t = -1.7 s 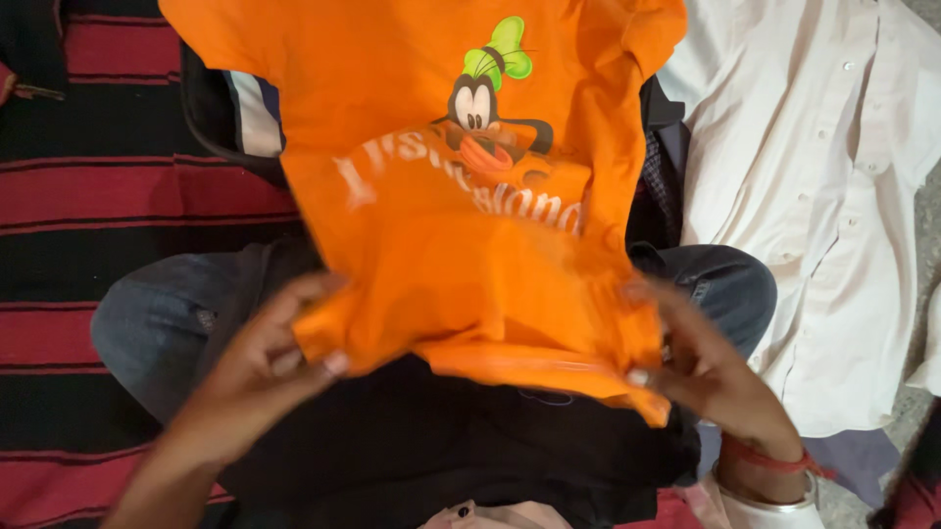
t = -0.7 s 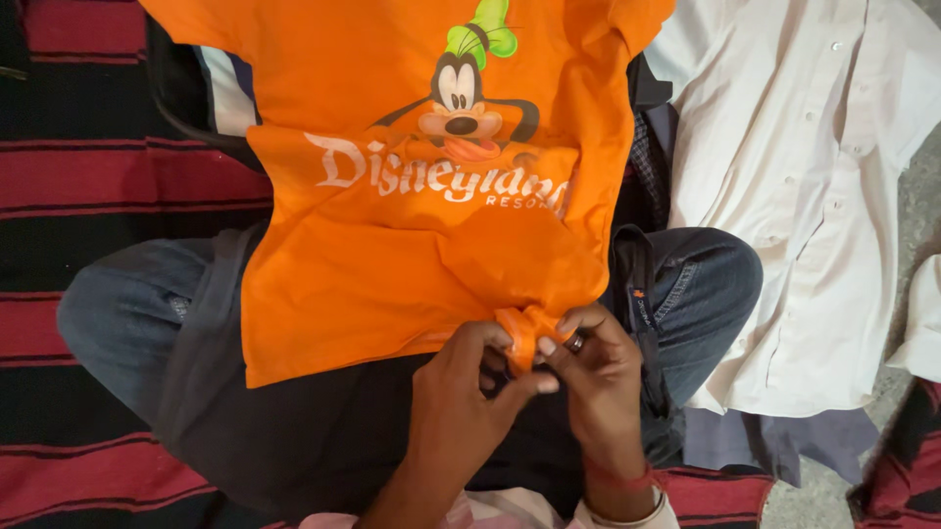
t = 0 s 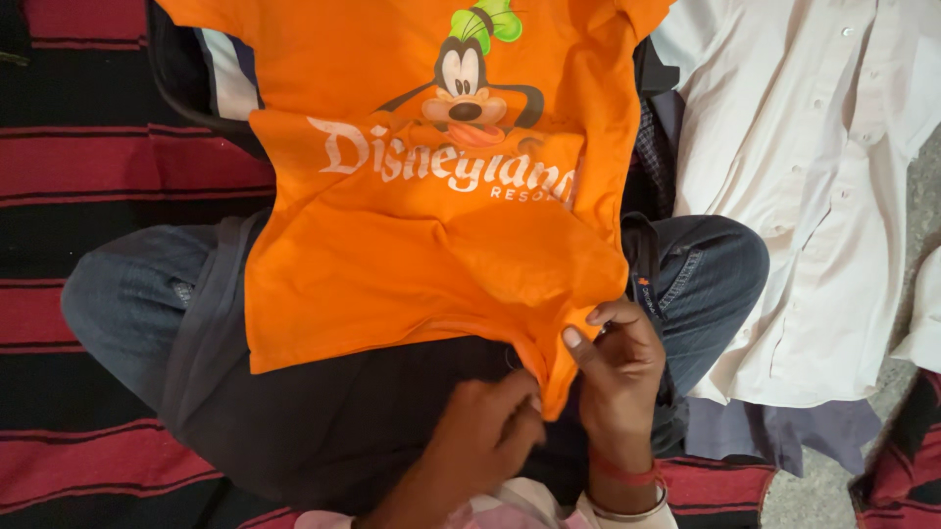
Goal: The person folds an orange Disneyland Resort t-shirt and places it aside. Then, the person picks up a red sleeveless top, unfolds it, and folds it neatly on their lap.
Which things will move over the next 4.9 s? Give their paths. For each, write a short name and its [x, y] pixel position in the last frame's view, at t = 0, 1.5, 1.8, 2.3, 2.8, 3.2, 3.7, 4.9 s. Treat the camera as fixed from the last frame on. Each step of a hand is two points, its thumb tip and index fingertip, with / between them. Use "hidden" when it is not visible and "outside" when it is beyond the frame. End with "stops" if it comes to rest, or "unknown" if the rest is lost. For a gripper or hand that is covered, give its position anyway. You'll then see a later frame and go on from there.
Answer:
orange Disneyland t-shirt: [468, 137] [477, 134] [483, 180] [480, 264] [464, 271] [453, 284] [462, 278] [487, 281]
left hand: [533, 407]/[534, 407] [263, 357]/[268, 309] [210, 395]/[198, 348] [383, 418]/[392, 340] [580, 450]/[596, 416] [607, 474]/[619, 452] [642, 480]/[655, 466] [330, 198]/[310, 164]
right hand: [567, 335]/[593, 321] [698, 346]/[735, 336] [764, 366]/[805, 329] [729, 386]/[705, 319] [700, 74]/[698, 59] [715, 63]/[712, 55] [739, 49]/[777, 15] [714, 67]/[733, 42]

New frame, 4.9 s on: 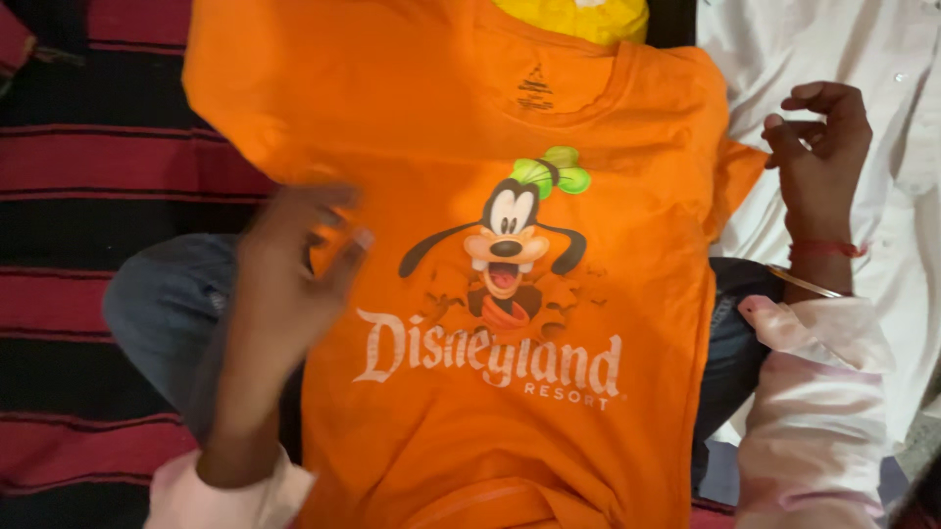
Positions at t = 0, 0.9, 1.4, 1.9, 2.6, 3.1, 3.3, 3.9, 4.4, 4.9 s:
left hand: [363, 237]/[347, 201] [280, 107]/[246, 71] [239, 91]/[213, 95] [203, 98]/[163, 80] [234, 109]/[205, 87] [186, 97]/[166, 86] [164, 106]/[136, 94] [347, 113]/[310, 1] [324, 99]/[316, 77] [335, 125]/[329, 96]
right hand: [770, 129]/[795, 106] [739, 135]/[773, 80] [724, 141]/[756, 85] [718, 146]/[745, 88] [750, 127]/[765, 112] [753, 119]/[772, 114] [754, 121]/[775, 104] [685, 175]/[719, 79] [668, 195]/[688, 99] [691, 178]/[684, 152]

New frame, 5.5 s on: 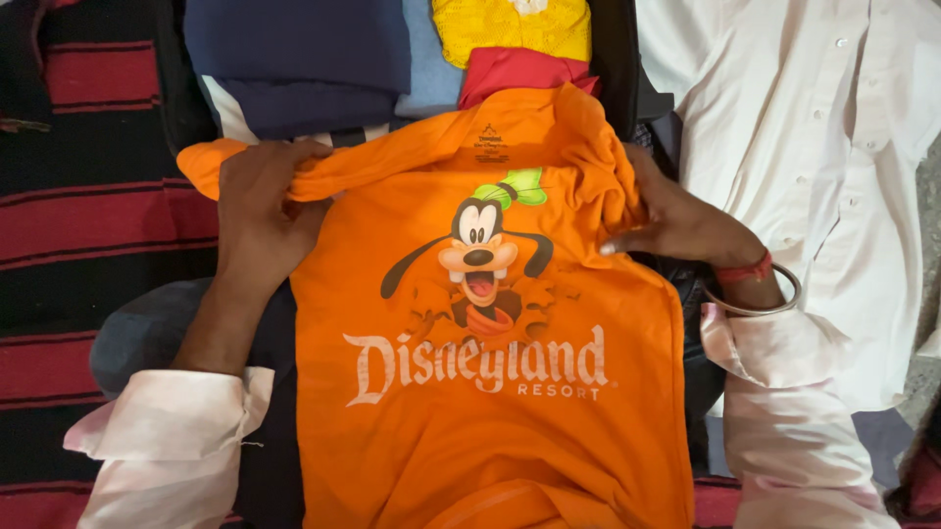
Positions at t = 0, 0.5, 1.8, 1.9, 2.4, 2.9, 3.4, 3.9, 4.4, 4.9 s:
orange Disneyland t-shirt: [484, 319] [479, 310] outside [906, 77] [886, 87] [842, 104] [820, 105] outside [823, 156] [823, 156]
left hand: [330, 196]/[322, 149] [281, 181]/[271, 136] [737, 109]/[761, 21] [705, 151]/[747, 64] [686, 303]/[719, 234] [658, 293]/[654, 241] [683, 244]/[666, 236] [851, 403]/[829, 371] [751, 499]/[759, 489] [620, 435]/[639, 416]
right hand: [603, 246]/[593, 147] [615, 195]/[610, 129] outside [847, 195]/[888, 147] [816, 308]/[814, 286] [818, 329]/[755, 312] outside outside [831, 362]/[879, 353] [649, 293]/[657, 258]

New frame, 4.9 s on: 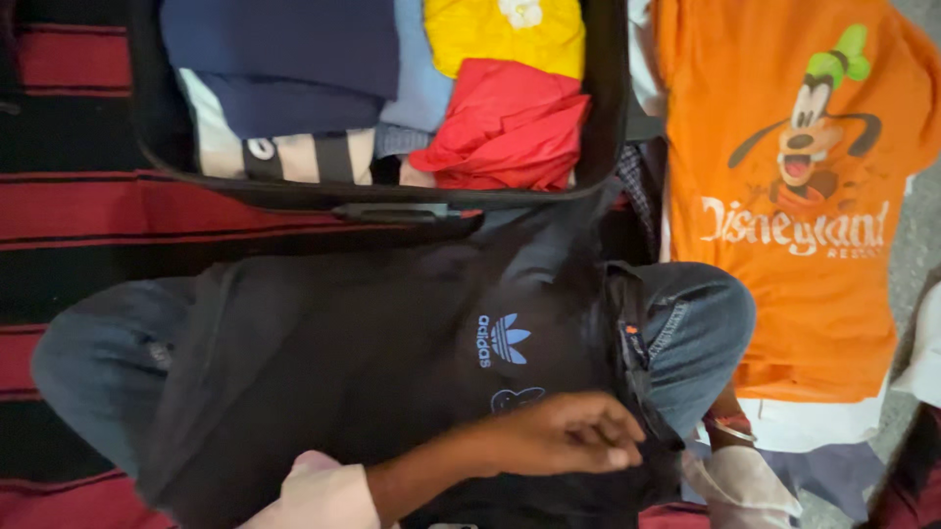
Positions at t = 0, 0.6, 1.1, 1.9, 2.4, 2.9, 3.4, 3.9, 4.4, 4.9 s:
red sleeveless top: [509, 126] [509, 126] [524, 116] [521, 134] [508, 129] [484, 123] [475, 124] [419, 180] [419, 180] [421, 189]
left hand: [619, 462]/[637, 442] [470, 287]/[475, 273] [505, 149]/[461, 58] [488, 161]/[475, 116] [469, 151]/[454, 113] [438, 130]/[442, 102] [423, 119]/[440, 92] [362, 189]/[331, 115] [361, 182]/[347, 145] [391, 221]/[348, 145]
right hand: [639, 317]/[646, 281] [705, 330]/[703, 301] [584, 141]/[582, 106] [541, 140]/[552, 79] [543, 154]/[555, 98] [542, 162]/[554, 107] [528, 159]/[531, 141] [478, 194]/[472, 151] [452, 222]/[471, 119] [483, 209]/[471, 178]

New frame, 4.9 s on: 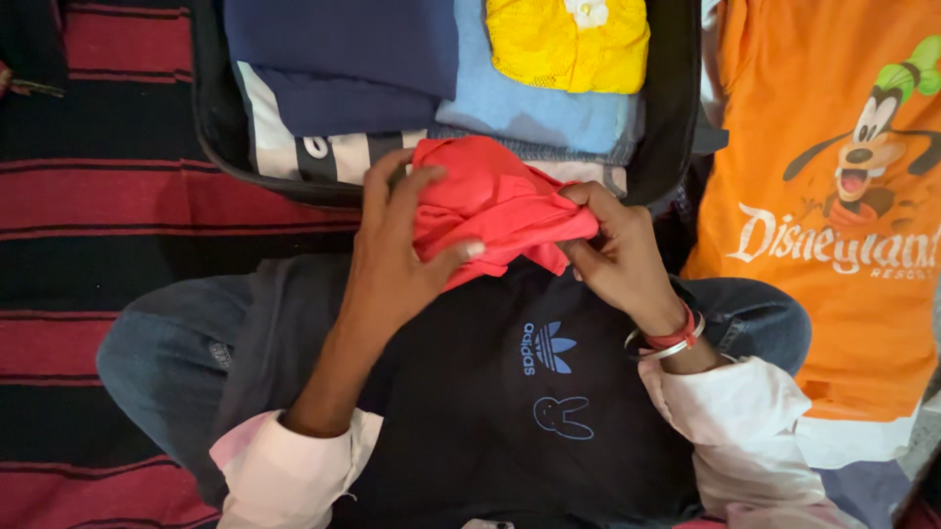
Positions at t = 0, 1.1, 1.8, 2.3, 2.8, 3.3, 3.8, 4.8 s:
red sleeveless top: [494, 209] [498, 260] [501, 278] [506, 283] [509, 285] [509, 293] [494, 290] [529, 275]
left hand: [475, 249]/[441, 170] [452, 346]/[480, 318] [446, 258]/[428, 208] [433, 260]/[456, 217] [438, 264]/[452, 235] [419, 248]/[430, 205] [439, 283]/[435, 196] [511, 294]/[479, 280]
right hand: [565, 235]/[556, 203] [555, 314]/[538, 281] [557, 268]/[566, 218] [562, 252]/[553, 215] [587, 254]/[575, 243] [601, 236]/[550, 226] [508, 322]/[515, 226] [593, 241]/[609, 174]

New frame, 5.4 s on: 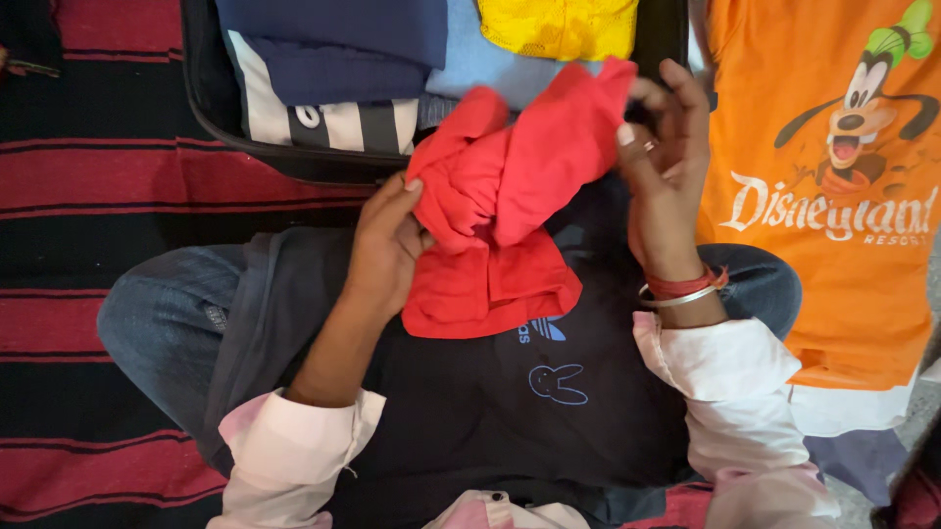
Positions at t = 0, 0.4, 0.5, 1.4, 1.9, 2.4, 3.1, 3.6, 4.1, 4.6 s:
red sleeveless top: [497, 209] [481, 215] [477, 212] [484, 217] [510, 208] [502, 192] [468, 218] [464, 279] [483, 306] [531, 138]
left hand: [412, 186]/[438, 171] [384, 176]/[398, 141] [376, 177]/[385, 133] [415, 198]/[398, 156] [450, 317]/[475, 242] [403, 245]/[441, 217] [345, 283]/[398, 237] [369, 403]/[400, 394] [283, 256]/[285, 180] [436, 235]/[425, 206]
right hand: [616, 135]/[663, 70] [525, 231]/[512, 200] [512, 261]/[485, 230] [568, 227]/[543, 203] [677, 171]/[689, 141] [656, 163]/[678, 112] [551, 235]/[544, 192] [606, 291]/[586, 270] [714, 221]/[718, 214] [618, 194]/[628, 198]

